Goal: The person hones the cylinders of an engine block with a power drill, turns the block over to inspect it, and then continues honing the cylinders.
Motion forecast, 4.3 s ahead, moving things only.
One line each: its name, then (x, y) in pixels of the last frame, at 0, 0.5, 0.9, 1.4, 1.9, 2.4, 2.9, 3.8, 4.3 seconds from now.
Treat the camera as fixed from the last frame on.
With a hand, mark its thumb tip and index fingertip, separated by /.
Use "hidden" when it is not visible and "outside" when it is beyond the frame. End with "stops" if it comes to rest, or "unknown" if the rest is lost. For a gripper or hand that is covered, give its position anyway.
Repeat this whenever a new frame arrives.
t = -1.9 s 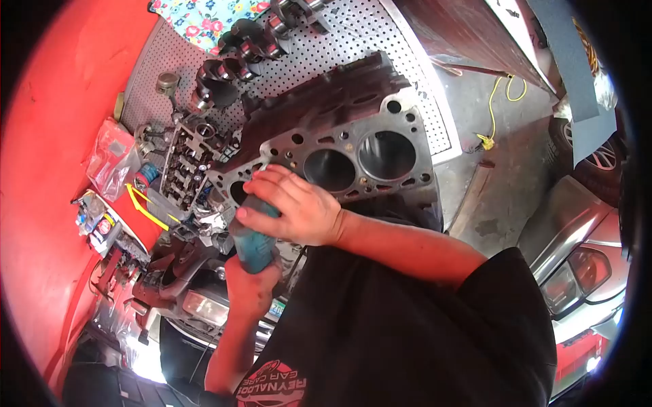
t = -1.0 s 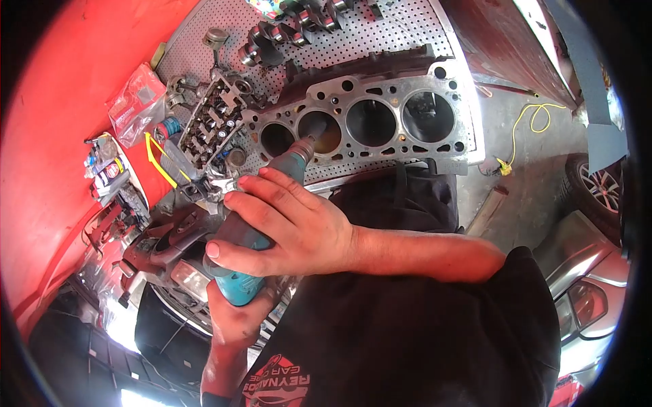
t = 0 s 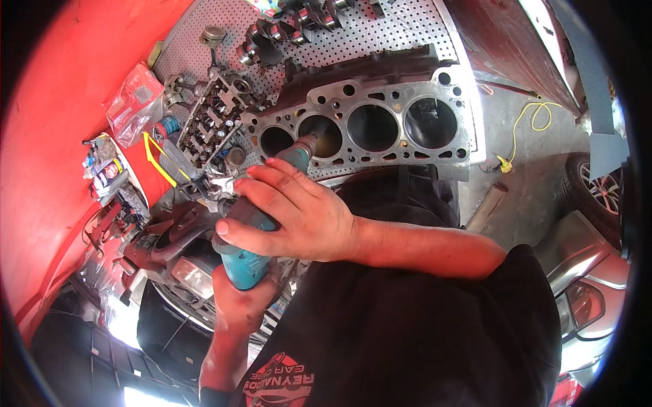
teal power drill with honing attachment: (254, 220) (262, 211) (282, 178) (291, 166) (283, 177) (265, 221) (261, 234) (259, 236) (257, 225)
left hand: (274, 269)/(274, 260) (280, 257)/(280, 251) (297, 221)/(298, 218) (305, 205)/(301, 208) (299, 216)/(297, 214) (285, 268)/(284, 260) (285, 280)/(284, 273) (281, 285)/(279, 275) (277, 276)/(277, 267)
right hand: (259, 230)/(221, 227) (268, 215)/(231, 207) (292, 180)/(265, 156) (302, 159)/(284, 141) (296, 175)/(271, 155) (271, 226)/(240, 220) (269, 241)/(238, 244) (267, 246)/(232, 245) (265, 236)/(230, 228)

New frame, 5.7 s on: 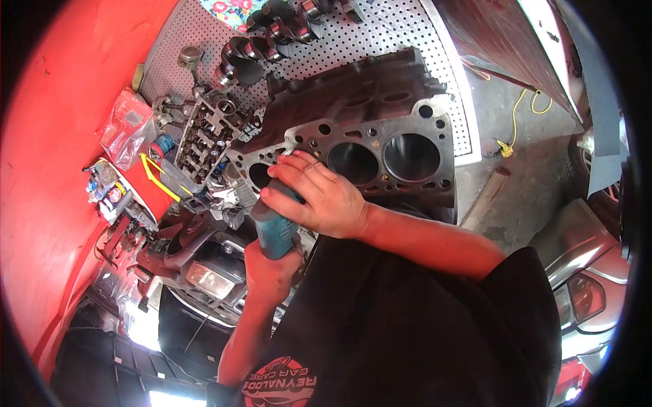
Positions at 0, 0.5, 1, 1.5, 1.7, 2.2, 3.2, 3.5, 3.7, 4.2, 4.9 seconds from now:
teal power drill with honing attachment: (277, 210) (279, 208) (260, 243) (251, 276) (250, 281) (252, 273) (251, 279) (249, 276) (250, 273) (262, 253) (276, 210)
left hand: (300, 245)/(296, 241) (295, 241)/(291, 240) (282, 282)/(280, 273) (276, 310)/(273, 301) (274, 314)/(274, 307) (277, 309)/(275, 302) (273, 316)/(274, 308) (272, 314)/(273, 307) (274, 311)/(273, 303) (285, 287)/(281, 283) (294, 246)/(296, 241)
right hand: (292, 204)/(267, 192) (285, 200)/(264, 190) (268, 246)/(238, 242) (256, 282)/(226, 291) (257, 289)/(225, 298) (260, 283)/(226, 288) (257, 291)/(225, 294) (256, 288)/(222, 292) (257, 284)/(223, 288) (272, 261)/(240, 258) (289, 207)/(263, 188)

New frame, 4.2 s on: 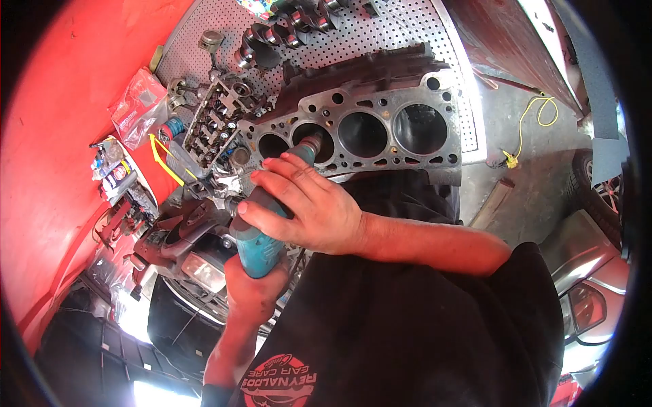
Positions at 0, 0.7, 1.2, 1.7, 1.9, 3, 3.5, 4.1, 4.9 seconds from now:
teal power drill with honing attachment: (264, 214) (284, 174) (279, 170) (254, 223) (247, 230) (247, 229) (246, 228) (247, 225) (278, 179)
left hand: (284, 256)/(280, 252) (297, 215)/(300, 211) (292, 216)/(295, 211) (267, 264)/(266, 256) (261, 272)/(259, 261) (262, 275)/(259, 261) (265, 276)/(260, 256) (261, 273)/(256, 247) (289, 220)/(290, 217)
right hand: (274, 222)/(241, 208) (297, 172)/(273, 146) (295, 172)/(272, 143) (264, 236)/(236, 226) (256, 247)/(230, 231) (255, 247)/(229, 230) unknown

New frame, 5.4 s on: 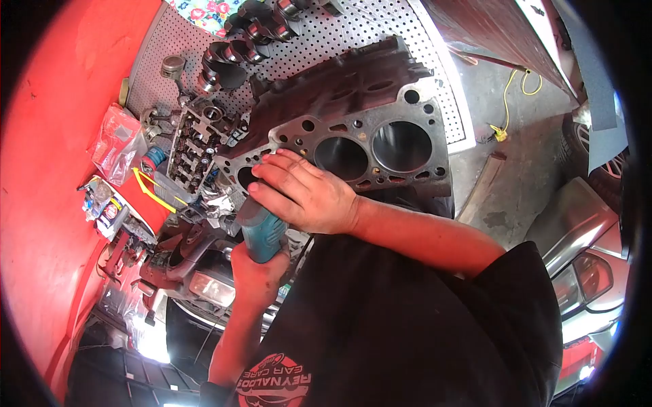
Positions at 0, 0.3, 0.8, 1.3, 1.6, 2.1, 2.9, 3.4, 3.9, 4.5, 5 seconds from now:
teal power drill with honing attachment: (265, 216) (264, 216) (259, 240) (252, 267) (245, 275) (242, 281) (249, 282) (247, 283) (252, 261) (264, 215) (263, 217)
left hand: (284, 247)/(283, 244) (285, 245)/(283, 241) (283, 272)/(281, 266) (278, 298)/(273, 290) (274, 308)/(270, 296) (273, 313)/(272, 304) (274, 320)/(267, 305) (273, 316)/(272, 307) (278, 290)/(276, 284) (285, 250)/(286, 242) (286, 252)/(285, 245)
right hand: (278, 201)/(256, 187) (278, 204)/(256, 187) (271, 236)/(243, 225) (259, 272)/(227, 267) (254, 282)/(222, 281) (251, 289)/(217, 288) (261, 275)/(221, 279) (256, 287)/(221, 285) (262, 260)/(229, 250) (279, 213)/(243, 199) (276, 212)/(243, 197)

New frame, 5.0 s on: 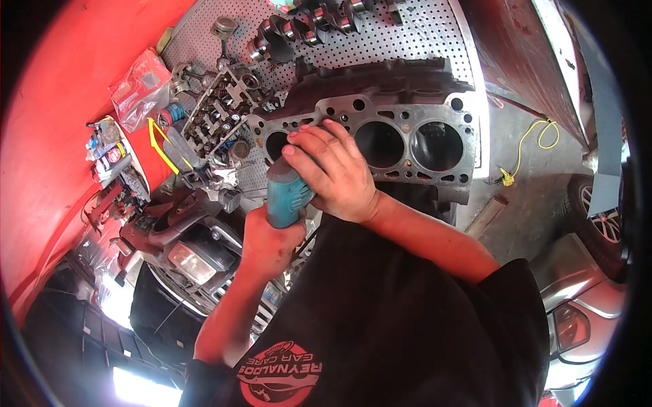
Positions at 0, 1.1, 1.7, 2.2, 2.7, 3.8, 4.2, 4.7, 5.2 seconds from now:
teal power drill with honing attachment: (289, 180) (260, 237) (257, 237) (258, 238) (258, 236) (253, 237) (257, 238) (254, 240) (263, 232)
left hand: (300, 223)/(300, 218) (278, 279)/(276, 268) (274, 281)/(274, 270) (275, 284)/(276, 273) (275, 282)/(275, 270) (271, 285)/(271, 274) (272, 285)/(274, 274) (272, 285)/(274, 271) (280, 279)/(279, 268)
right hand: (304, 179)/(282, 150) (269, 249)/(239, 227) (267, 248)/(237, 226) (269, 249)/(238, 228) (271, 244)/(239, 223) (266, 246)/(232, 229) (267, 247)/(234, 231) (268, 249)/(231, 233) (274, 240)/(244, 221)

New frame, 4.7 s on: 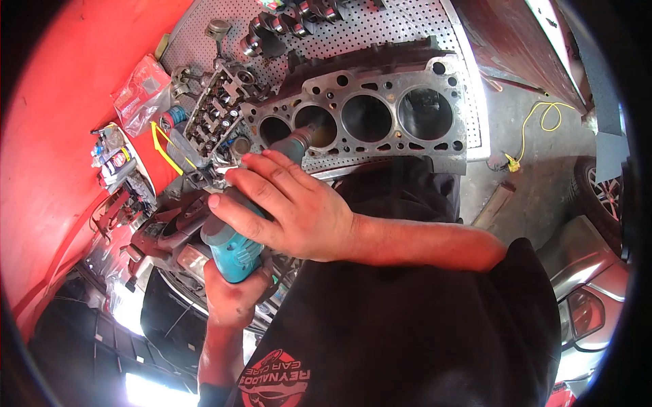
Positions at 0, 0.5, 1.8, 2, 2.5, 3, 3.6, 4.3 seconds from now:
teal power drill with honing attachment: (241, 214) (252, 207) (282, 155) (279, 156) (257, 200) (252, 210) (249, 209) (257, 193)
left hand: (263, 264)/(265, 249) (272, 258)/(271, 247) (296, 197)/(296, 195) (295, 198)/(294, 195) (269, 245)/(264, 225) (265, 257)/(253, 219) (262, 258)/(254, 227) (270, 240)/(268, 226)
right hand: (255, 222)/(214, 201) (262, 214)/(228, 190) (302, 150)/(284, 122) (297, 154)/(278, 124) (263, 199)/(243, 183) (256, 211)/(235, 193) (252, 211)/(228, 192) (266, 194)/(245, 172)

